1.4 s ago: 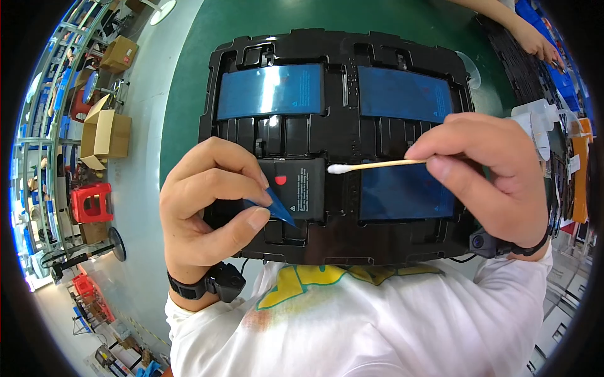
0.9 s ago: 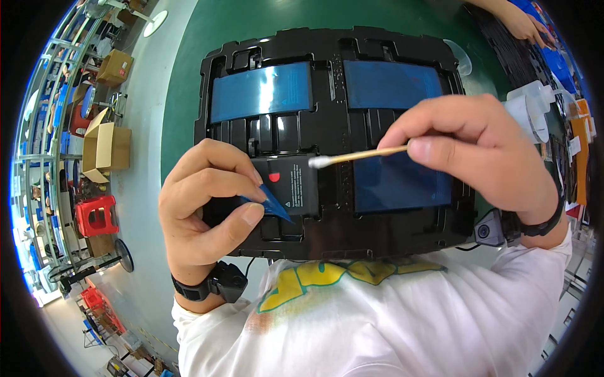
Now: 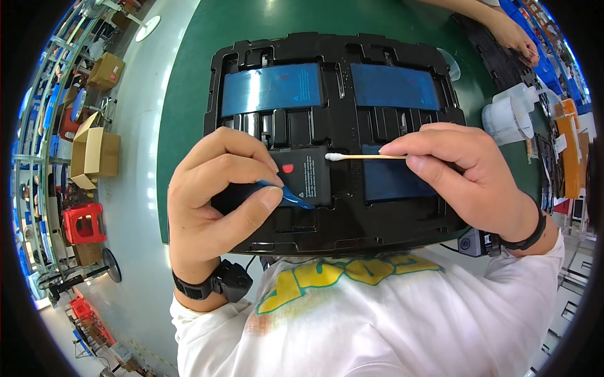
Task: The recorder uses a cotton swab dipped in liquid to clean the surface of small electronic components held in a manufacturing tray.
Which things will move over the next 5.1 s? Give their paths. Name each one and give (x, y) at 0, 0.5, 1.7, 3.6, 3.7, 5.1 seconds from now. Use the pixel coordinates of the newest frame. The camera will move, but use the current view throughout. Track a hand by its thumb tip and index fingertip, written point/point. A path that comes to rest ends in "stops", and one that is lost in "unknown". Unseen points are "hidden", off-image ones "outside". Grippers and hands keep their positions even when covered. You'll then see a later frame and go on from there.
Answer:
wooden cotton swab: (382, 156) (377, 160) (371, 162) (401, 100) (405, 94) (434, 129)
left hand: (272, 196)/(271, 183) (270, 194)/(267, 183) (272, 196)/(263, 182) (270, 192)/(265, 178) (268, 192)/(264, 179) (275, 204)/(283, 179)
right hand: (415, 162)/(395, 155) (412, 165)/(392, 157) (406, 165)/(388, 162) (445, 108)/(423, 102) (449, 105)/(426, 102) (463, 145)/(450, 124)

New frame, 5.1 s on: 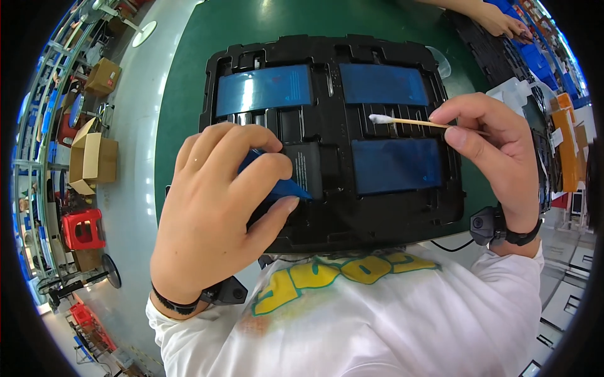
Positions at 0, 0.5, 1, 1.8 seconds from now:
wooden cotton swab: (423, 123) (430, 121) (422, 130) (380, 164)
black phone battery with red mark: (294, 170) (294, 170) (285, 171) (281, 204)
blue protective film: (279, 188) (283, 188) (283, 195) (273, 235)
left hand: (268, 203)/(274, 177) (274, 200)/(280, 168) (276, 204)/(273, 188) (273, 238)/(275, 211)
right hand: (452, 139)/(439, 118) (459, 135)/(445, 115) (455, 141)/(440, 119) (417, 175)/(400, 160)

